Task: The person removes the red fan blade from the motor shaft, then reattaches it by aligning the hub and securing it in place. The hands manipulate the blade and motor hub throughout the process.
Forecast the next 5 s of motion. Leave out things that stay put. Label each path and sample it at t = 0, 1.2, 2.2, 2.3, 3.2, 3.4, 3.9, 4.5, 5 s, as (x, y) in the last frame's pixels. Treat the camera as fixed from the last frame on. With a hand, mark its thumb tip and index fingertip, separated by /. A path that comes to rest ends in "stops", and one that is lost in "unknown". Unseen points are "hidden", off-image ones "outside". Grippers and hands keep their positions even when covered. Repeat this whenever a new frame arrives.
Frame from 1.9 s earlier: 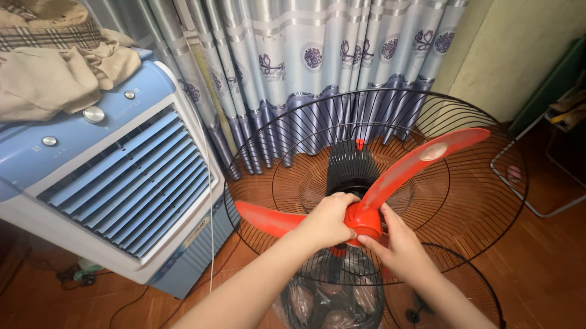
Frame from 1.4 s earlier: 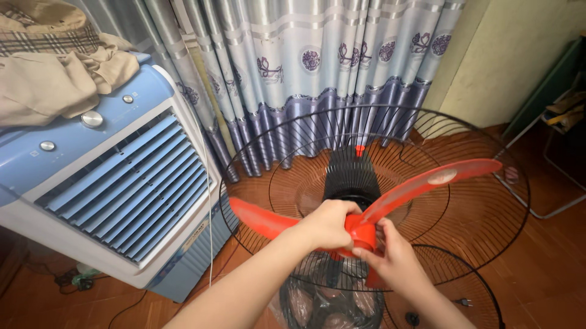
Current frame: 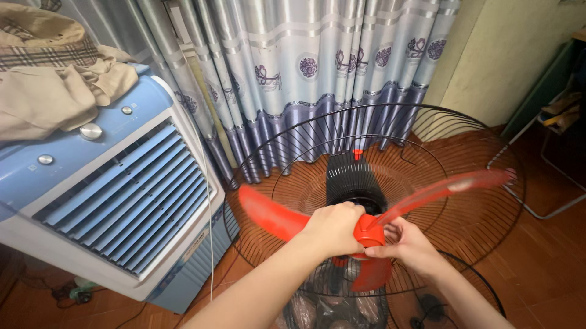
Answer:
red three-bladed fan blade: (368, 232) (365, 234) (357, 234) (357, 237) (363, 236) (361, 232) (364, 227) (355, 231) (362, 229)
left hand: (361, 251)/(357, 221) (356, 253)/(356, 226) (350, 253)/(342, 219) (351, 258)/(343, 224) (355, 253)/(355, 211) (354, 250)/(353, 212) (357, 240)/(360, 200) (350, 249)/(348, 217) (352, 247)/(354, 211)
right hand: (368, 252)/(369, 224) (369, 257)/(363, 220) (362, 249)/(367, 213) (363, 253)/(369, 217) (371, 251)/(377, 215) (369, 247)/(377, 214) (370, 243)/(379, 216) (365, 241)/(366, 205) (369, 245)/(375, 210)

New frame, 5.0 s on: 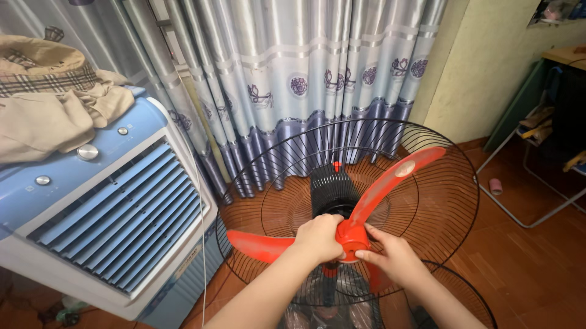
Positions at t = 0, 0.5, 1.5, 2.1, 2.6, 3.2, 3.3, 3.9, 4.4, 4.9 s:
red three-bladed fan blade: (352, 239) (353, 241) (359, 275) (388, 272) (442, 304) (480, 320) outside outside outside outside
left hand: (342, 257)/(343, 222) (344, 255)/(348, 224) (352, 299)/(348, 274) (377, 294)/(378, 273) outside/(449, 312) (450, 325)/(407, 282) outside/(432, 294) outside/(424, 319) outside/(424, 328) outside
right hand: (359, 255)/(364, 221) (359, 257)/(364, 227) (356, 298)/(359, 258) (400, 292)/(409, 242) (476, 304)/(453, 286) outside/(485, 295) outside/(484, 299) outside/(441, 328) outside/(432, 327) outside

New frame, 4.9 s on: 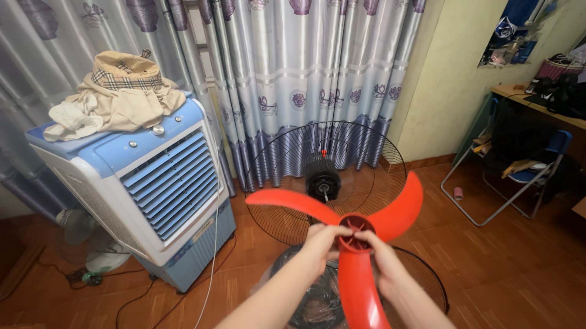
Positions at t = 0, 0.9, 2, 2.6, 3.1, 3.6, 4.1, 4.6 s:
red three-bladed fan blade: (355, 234) (358, 224) (349, 221) (349, 222) (350, 218) (351, 217) (346, 217) (343, 222)
left hand: (347, 233)/(348, 228) (352, 215)/(350, 220) (338, 222)/(339, 211) (344, 201)/(353, 206) (337, 220)/(349, 195) (339, 216)/(353, 190) (334, 214)/(348, 191) (333, 221)/(344, 197)
right hand: (360, 234)/(351, 236) (368, 223)/(360, 230) (361, 217)/(357, 215) (355, 234)/(354, 205) (356, 242)/(364, 203) (360, 244)/(367, 205) (356, 242)/(361, 205) (369, 241)/(360, 207)

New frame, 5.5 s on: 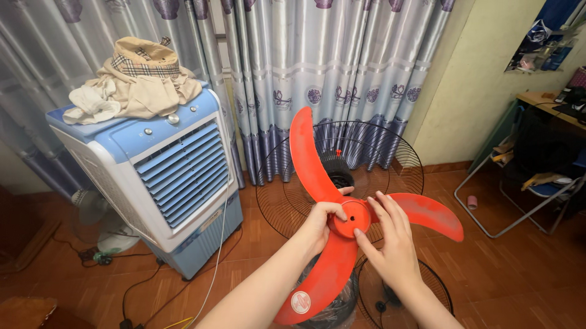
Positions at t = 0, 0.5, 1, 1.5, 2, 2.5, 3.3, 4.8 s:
red three-bladed fan blade: (351, 218) (343, 228) (343, 244) (343, 240) (346, 221) (343, 210) (339, 208) (345, 212)
left hand: (341, 216)/(352, 190) (340, 226)/(348, 200) (345, 238)/(345, 217) (346, 243)/(345, 212) (342, 224)/(341, 204) (328, 193)/(329, 201) (334, 194)/(340, 201) (340, 199)/(344, 205)
right hand: (357, 233)/(373, 199) (345, 241)/(359, 207) (350, 253)/(351, 223) (346, 250)/(348, 222) (348, 231)/(358, 207) (344, 216)/(353, 194) (341, 217)/(349, 195) (346, 220)/(351, 196)

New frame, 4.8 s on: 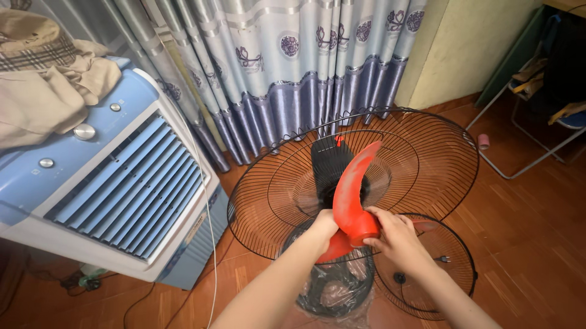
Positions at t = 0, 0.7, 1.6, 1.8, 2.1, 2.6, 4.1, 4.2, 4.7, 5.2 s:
red three-bladed fan blade: (362, 229) (359, 221) (357, 221) (356, 220) (361, 217) (358, 216) (361, 219) (360, 221) (359, 222) (373, 234)
left hand: (352, 212)/(357, 217) (347, 206)/(353, 209) (344, 207)/(348, 210) (343, 207)/(348, 209) (343, 205)/(347, 208) (340, 204)/(346, 205) (346, 210)/(349, 213) (345, 209)/(348, 213) (343, 207)/(349, 212) (349, 218)/(354, 217)
right hand: (364, 242)/(366, 206) (363, 231)/(365, 196) (363, 230)/(364, 197) (363, 230)/(363, 197) (366, 228)/(366, 192) (365, 225)/(362, 189) (366, 232)/(370, 200) (366, 233)/(366, 199) (364, 233)/(362, 195) (378, 241)/(380, 211)

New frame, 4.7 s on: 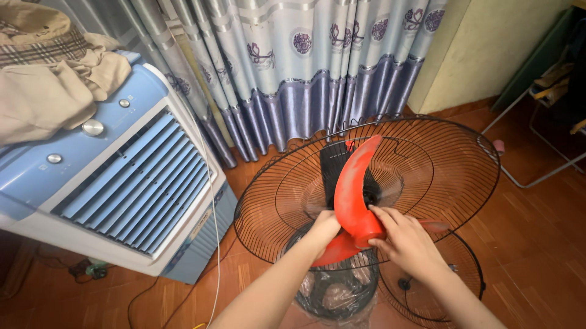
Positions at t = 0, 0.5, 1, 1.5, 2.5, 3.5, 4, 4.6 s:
red three-bladed fan blade: (366, 230) (381, 243) (382, 244) (382, 248) (375, 230) (372, 233) (371, 229) (365, 226)
left hand: (350, 213)/(357, 218) (357, 226)/(362, 224) (379, 257)/(374, 219) (376, 263)/(374, 223) (376, 251)/(363, 217) (376, 252)/(370, 221) (372, 251)/(370, 220) (368, 246)/(367, 215)
right hand: (371, 243)/(371, 203) (386, 251)/(389, 219) (389, 252)/(394, 219) (392, 259)/(395, 222) (388, 249)/(407, 215) (385, 232)/(375, 231) (384, 229)/(376, 230) (381, 223)/(370, 225)

